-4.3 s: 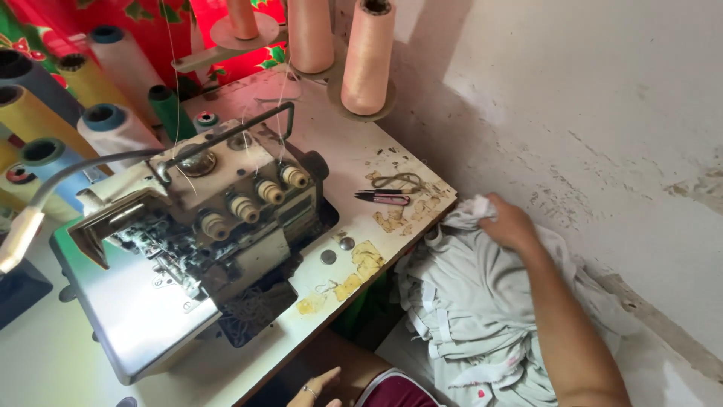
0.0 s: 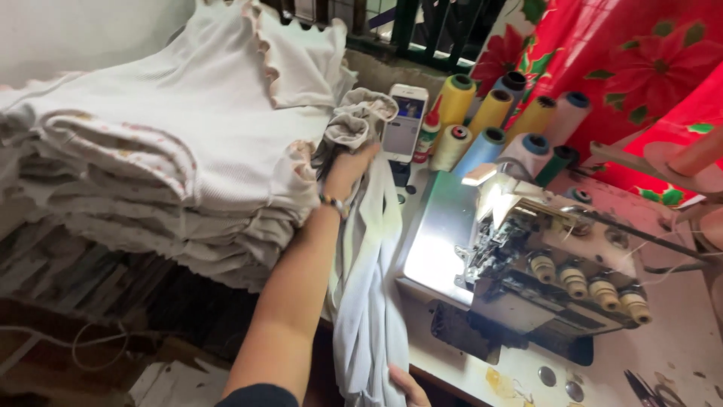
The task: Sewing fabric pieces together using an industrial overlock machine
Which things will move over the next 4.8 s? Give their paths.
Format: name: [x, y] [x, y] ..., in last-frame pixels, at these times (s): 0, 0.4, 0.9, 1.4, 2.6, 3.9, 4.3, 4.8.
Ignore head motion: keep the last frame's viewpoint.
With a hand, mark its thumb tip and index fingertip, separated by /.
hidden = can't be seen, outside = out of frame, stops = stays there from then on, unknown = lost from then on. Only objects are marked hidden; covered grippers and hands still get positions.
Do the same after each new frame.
bundle of light grey ribbed pants: [368, 254] [363, 254] [354, 264] [368, 265] [372, 235] [369, 221] [367, 220] [362, 222]
left hand: [380, 146]/[365, 161] [356, 332]/[330, 332] [291, 327]/[303, 328] outside [455, 288]/[436, 265] [442, 273]/[446, 269] [460, 295]/[459, 283] [445, 255]/[438, 254]
right hand: [394, 383]/[388, 368] [396, 379]/[361, 378] [400, 390]/[386, 371] outside [465, 336]/[478, 313] [454, 312]/[461, 306] [459, 314]/[455, 306] [455, 307]/[457, 294]

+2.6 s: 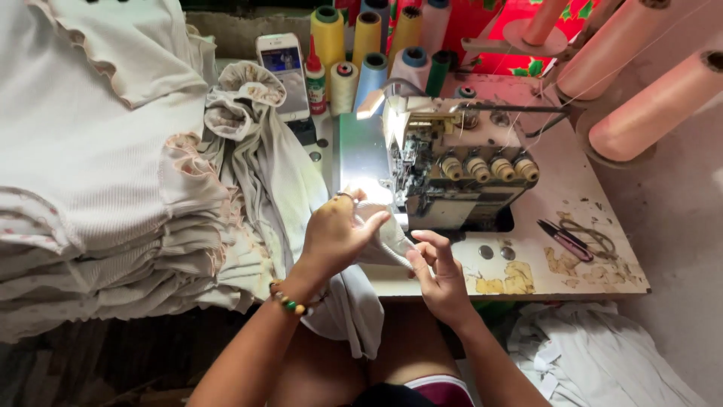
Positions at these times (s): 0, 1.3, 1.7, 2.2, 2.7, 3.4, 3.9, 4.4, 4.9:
bundle of light grey ribbed pants: [296, 203] [289, 189] [285, 189] [283, 194] [287, 191] [285, 197] [286, 200] [284, 198] [283, 192]
left hand: [388, 218]/[367, 206] [374, 210]/[377, 206] [394, 222]/[390, 213] [371, 194]/[366, 195] [389, 242]/[382, 240] [381, 218]/[382, 216] [388, 236]/[409, 204] [391, 218]/[383, 214] [389, 197]/[377, 179]
right hand: [412, 254]/[415, 231] [399, 239]/[403, 232] [404, 239]/[397, 234] [397, 235]/[395, 223] [395, 236]/[405, 217] [388, 251]/[396, 251] [391, 252]/[397, 245] [396, 237]/[399, 232] [396, 237]/[404, 224]

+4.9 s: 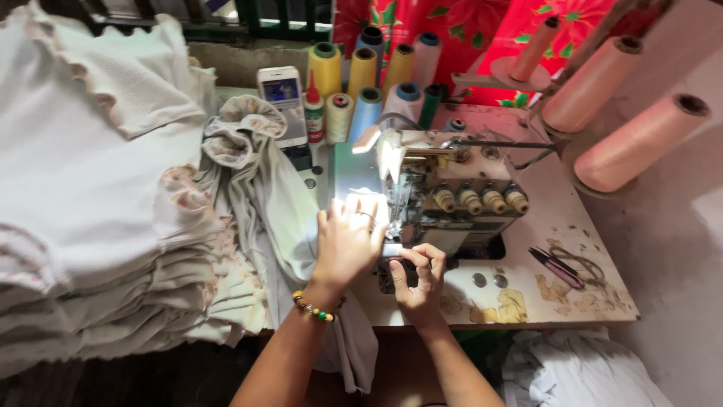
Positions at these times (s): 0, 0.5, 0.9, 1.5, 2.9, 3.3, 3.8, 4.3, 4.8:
bundle of light grey ribbed pants: [282, 220] [279, 214] [275, 220] [275, 224] [273, 229] [278, 253] [278, 253] [281, 248] [283, 235]
pink thread snips: [557, 268] [546, 262] [524, 265] [402, 242] [417, 280] [417, 295] [414, 341] [394, 379] [441, 293]
left hand: [387, 225]/[375, 206] [356, 211]/[344, 201] [358, 213]/[342, 204] [361, 213]/[349, 220] [342, 246]/[343, 248] [288, 183]/[249, 133] [321, 372]/[310, 377] [325, 324]/[339, 312] [409, 310]/[401, 306]
right hand: [394, 264]/[402, 251] [535, 265]/[549, 261] [531, 274]/[532, 265] [402, 251]/[409, 240] [406, 276]/[414, 282] [406, 283]/[428, 305] [401, 331]/[390, 332] outside/[370, 347] [417, 293]/[424, 275]

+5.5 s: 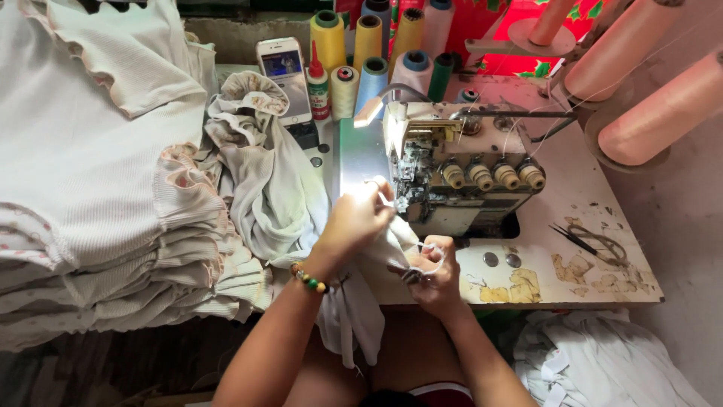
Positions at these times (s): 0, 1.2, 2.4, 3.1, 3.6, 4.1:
pink thread snips: [418, 275] [416, 258] [414, 262] [413, 259] stops
left hand: [391, 214]/[390, 203] [384, 206]/[379, 220] [376, 218]/[383, 210] [382, 219]/[380, 216] [395, 227]/[384, 227] [391, 209]/[386, 194]
right hand: [398, 262]/[405, 263] [393, 247]/[395, 241] [394, 251]/[396, 249] [392, 246]/[398, 244] [394, 246]/[399, 240] [395, 240]/[402, 223]

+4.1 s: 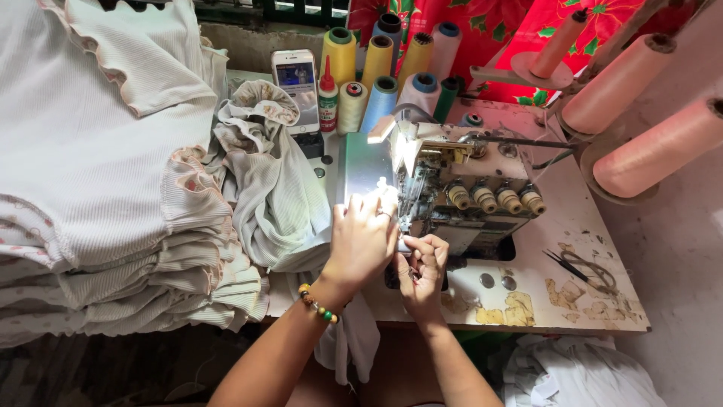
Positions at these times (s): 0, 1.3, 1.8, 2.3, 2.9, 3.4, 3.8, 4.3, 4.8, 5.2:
bundle of light grey ribbed pants: [282, 215] [299, 233] [286, 231] [290, 230] [289, 214] stops
pink thread snips: [415, 271] [422, 249] [420, 290] [448, 290] [433, 297] [419, 277] [415, 270] stops
left hand: [397, 225]/[393, 210] [288, 194]/[258, 164] [330, 349]/[331, 358] [368, 302]/[336, 316] [387, 214]/[377, 219] [387, 188]/[374, 194] [377, 188]/[365, 193] [383, 208]/[381, 207] [384, 223]/[381, 219] [382, 221]/[379, 220]
right hand: [398, 256]/[406, 239] [417, 247]/[423, 242] [401, 280]/[389, 290] [408, 299]/[410, 295] [413, 290]/[404, 282] [390, 266]/[398, 264] [392, 255]/[398, 247] [391, 254]/[398, 246] stops

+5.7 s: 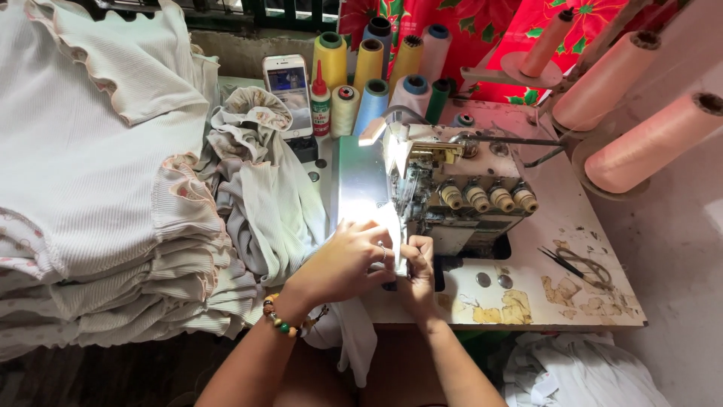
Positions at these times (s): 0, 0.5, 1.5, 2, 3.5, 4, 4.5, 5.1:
pink thread snips: [408, 269] [407, 272] [410, 276] [412, 278] [414, 239] [393, 215] [410, 303] [411, 368]
left hand: [390, 279]/[380, 275] [382, 206]/[374, 204] [397, 276]/[386, 273] [387, 241]/[387, 236] [369, 208]/[360, 196] [367, 215]/[355, 212] [292, 230]/[286, 236] [368, 351]/[359, 373]
right hand: [389, 261]/[392, 254] [386, 258]/[390, 256] [394, 259]/[396, 254] [395, 264]/[396, 262] [414, 249]/[418, 256] [393, 230]/[399, 238] [391, 302]/[393, 294] [384, 371]/[390, 371]

